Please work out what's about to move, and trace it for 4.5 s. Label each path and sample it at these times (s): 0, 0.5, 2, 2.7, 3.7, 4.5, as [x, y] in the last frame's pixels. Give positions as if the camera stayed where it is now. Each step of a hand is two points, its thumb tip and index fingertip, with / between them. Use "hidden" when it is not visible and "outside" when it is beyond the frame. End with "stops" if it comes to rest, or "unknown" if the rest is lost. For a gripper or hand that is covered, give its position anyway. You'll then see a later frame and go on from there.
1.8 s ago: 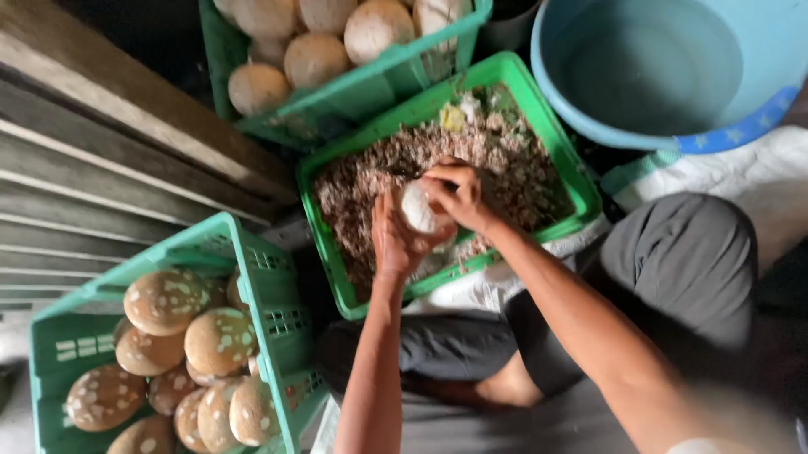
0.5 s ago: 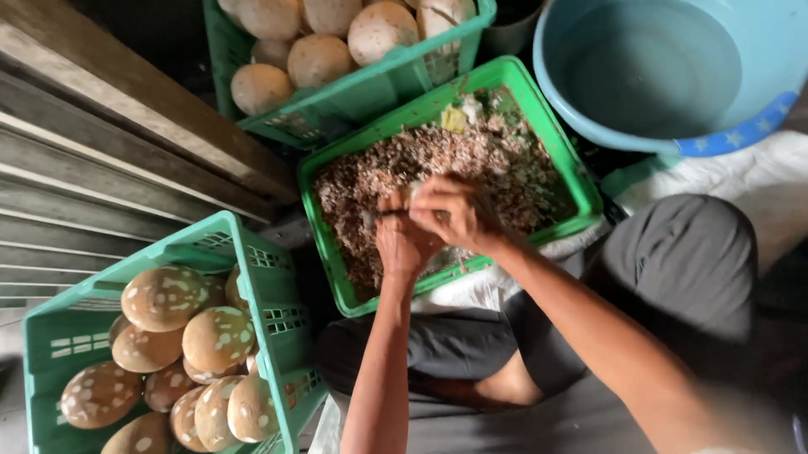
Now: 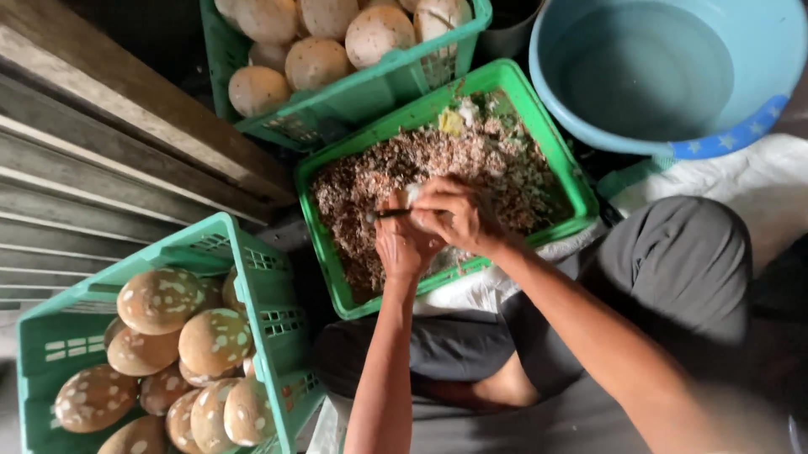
small dark peeling knife: [399, 212] [407, 208] [422, 180] [445, 182] [461, 156] [426, 179]
left hand: [444, 237]/[398, 188] [445, 233]/[405, 195] [458, 240]/[404, 187] [465, 235]/[406, 190] [440, 256]/[420, 177] [453, 240]/[409, 181]
right hand: [416, 210]/[416, 211] [420, 208]/[423, 210] [432, 185]/[433, 185] [450, 191]/[447, 191] [467, 164]/[465, 170] [437, 183]/[435, 180]

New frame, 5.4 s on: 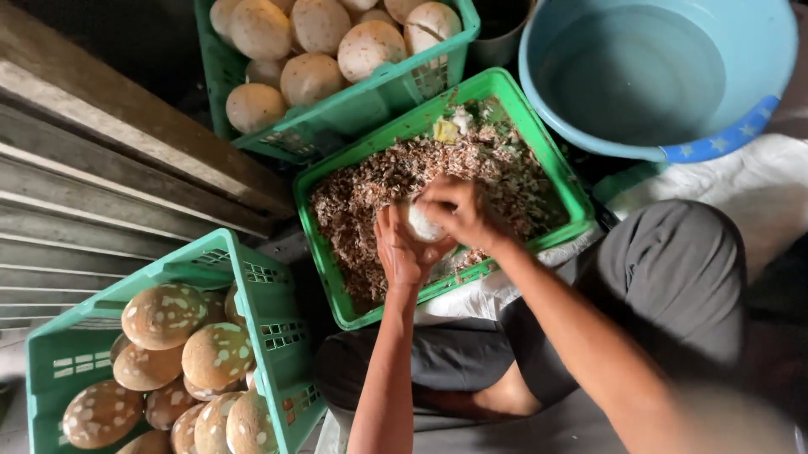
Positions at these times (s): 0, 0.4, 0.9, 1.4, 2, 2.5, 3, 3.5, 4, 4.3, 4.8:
small dark peeling knife: [423, 185] [425, 184] [428, 178] [435, 182] [443, 187] [434, 186] [469, 166] [411, 223] [427, 195] [423, 199] [441, 191]
left hand: [458, 238]/[404, 196] [456, 255]/[402, 198] [456, 242]/[397, 196] [460, 247]/[406, 190] [460, 244]/[406, 194] [459, 242]/[404, 192] [448, 258]/[418, 184] [451, 242]/[410, 193] stops
right hand: [418, 208]/[421, 211] [430, 191]/[432, 196] [436, 184]/[439, 182] [436, 197]/[433, 199] [450, 202]/[452, 199] [438, 200]/[437, 200] [475, 186]/[472, 184] [427, 226]/[427, 226] [437, 203]/[438, 203] [433, 204]/[433, 205] [446, 199]/[443, 198]

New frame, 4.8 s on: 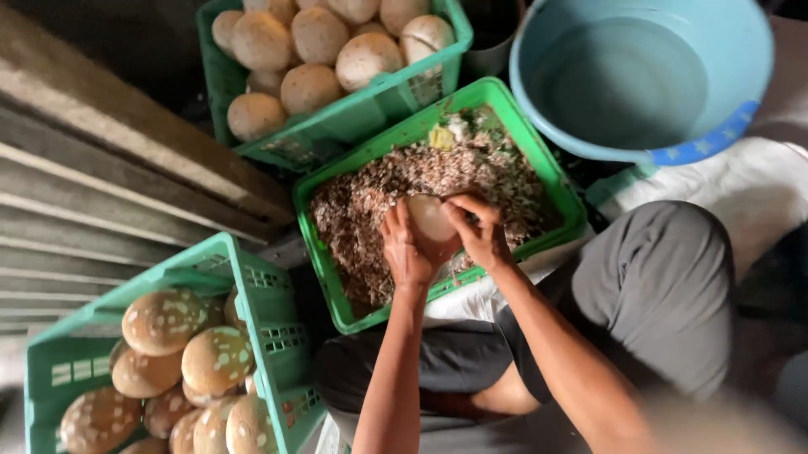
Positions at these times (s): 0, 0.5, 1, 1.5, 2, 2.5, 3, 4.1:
small dark peeling knife: [438, 197] [400, 215] [443, 172] hidden hidden hidden hidden hidden
right hand: [443, 205]/[440, 204] [417, 217]/[416, 213] [447, 185]/[446, 189] [419, 208]/[417, 210] [412, 203]/[416, 195] [414, 211]/[415, 205] [411, 211]/[412, 214] [435, 191]/[435, 193]

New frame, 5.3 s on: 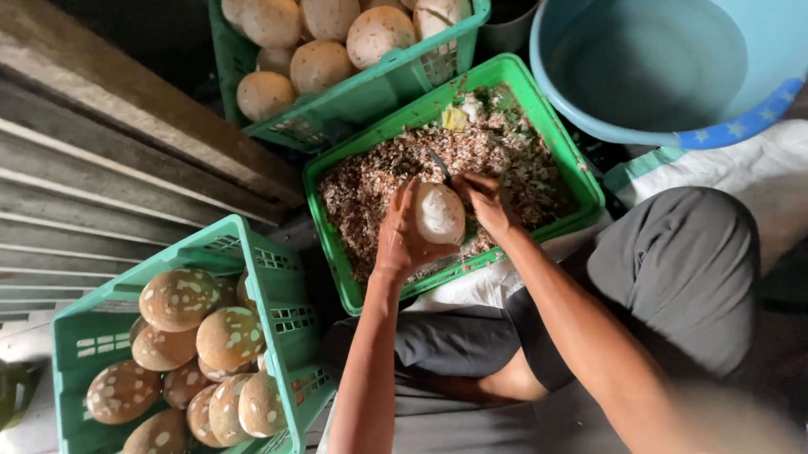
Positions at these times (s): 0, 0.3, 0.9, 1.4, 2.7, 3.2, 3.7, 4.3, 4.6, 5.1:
small dark peeling knife: [443, 169] [436, 175] [416, 190] [440, 179] [452, 171] [466, 164] [466, 179] [405, 181] hidden hidden
left hand: [460, 255]/[416, 178] [467, 233]/[407, 184] [468, 232]/[411, 186] [461, 238]/[405, 183] [456, 229]/[379, 172] [459, 228]/[404, 183] [463, 226]/[400, 176] [458, 240]/[410, 185] [457, 234]/[411, 184] [457, 230]/[407, 181]
right hand: [451, 178]/[453, 175] [444, 189]/[442, 186] [438, 193]/[436, 192] [454, 191]/[450, 190] [462, 184]/[462, 185] [469, 178]/[466, 175] [462, 183]/[462, 183] [417, 179]/[415, 170] [419, 182]/[425, 190] [414, 186]/[416, 188]

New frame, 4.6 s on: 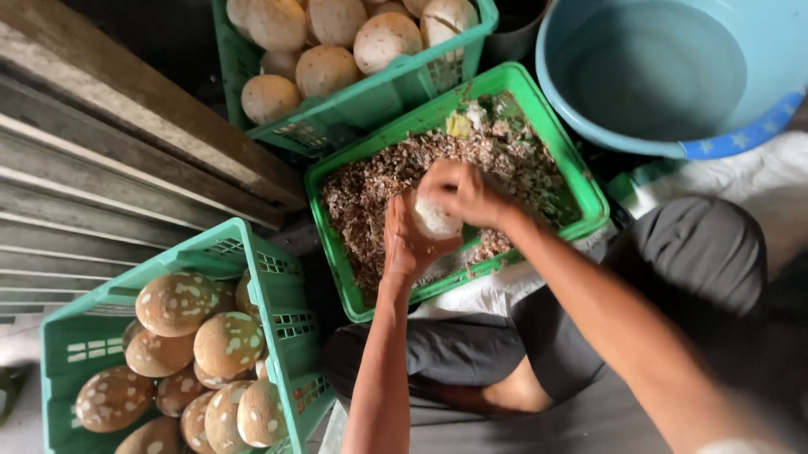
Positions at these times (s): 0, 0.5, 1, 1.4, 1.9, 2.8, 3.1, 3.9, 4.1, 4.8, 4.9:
small dark peeling knife: hidden hidden hidden [414, 198] hidden hidden [401, 184] hidden hidden [421, 179] [430, 176]
left hand: [461, 245]/[415, 194] [461, 240]/[411, 191] [461, 243]/[413, 193] [442, 244]/[406, 196] [451, 237]/[417, 192] [459, 236]/[410, 192] [462, 237]/[417, 194] stops
right hand: [424, 192]/[429, 200] [418, 196]/[420, 198] [424, 195]/[425, 194] [429, 207]/[429, 204] [422, 189]/[420, 193] [439, 190]/[436, 188] [421, 181]/[421, 183] [436, 195]/[435, 195] [423, 184]/[421, 184] [426, 183]/[427, 187] [430, 175]/[435, 173]

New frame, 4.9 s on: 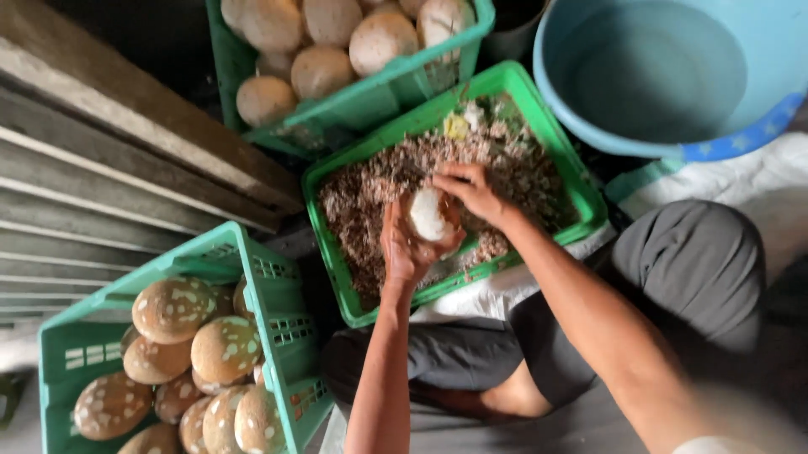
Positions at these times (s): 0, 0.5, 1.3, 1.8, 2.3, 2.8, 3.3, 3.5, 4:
small dark peeling knife: [427, 179] [394, 199] [396, 222] [396, 217] [401, 214] [403, 205] [416, 200] [424, 193] [441, 177]
right hand: [426, 178]/[432, 175] [411, 197]/[411, 201] [417, 216]/[416, 215] [413, 212]/[411, 214] [425, 211]/[421, 211] [429, 208]/[424, 209] [435, 204]/[432, 204] [440, 193]/[438, 190] [448, 183]/[451, 181]

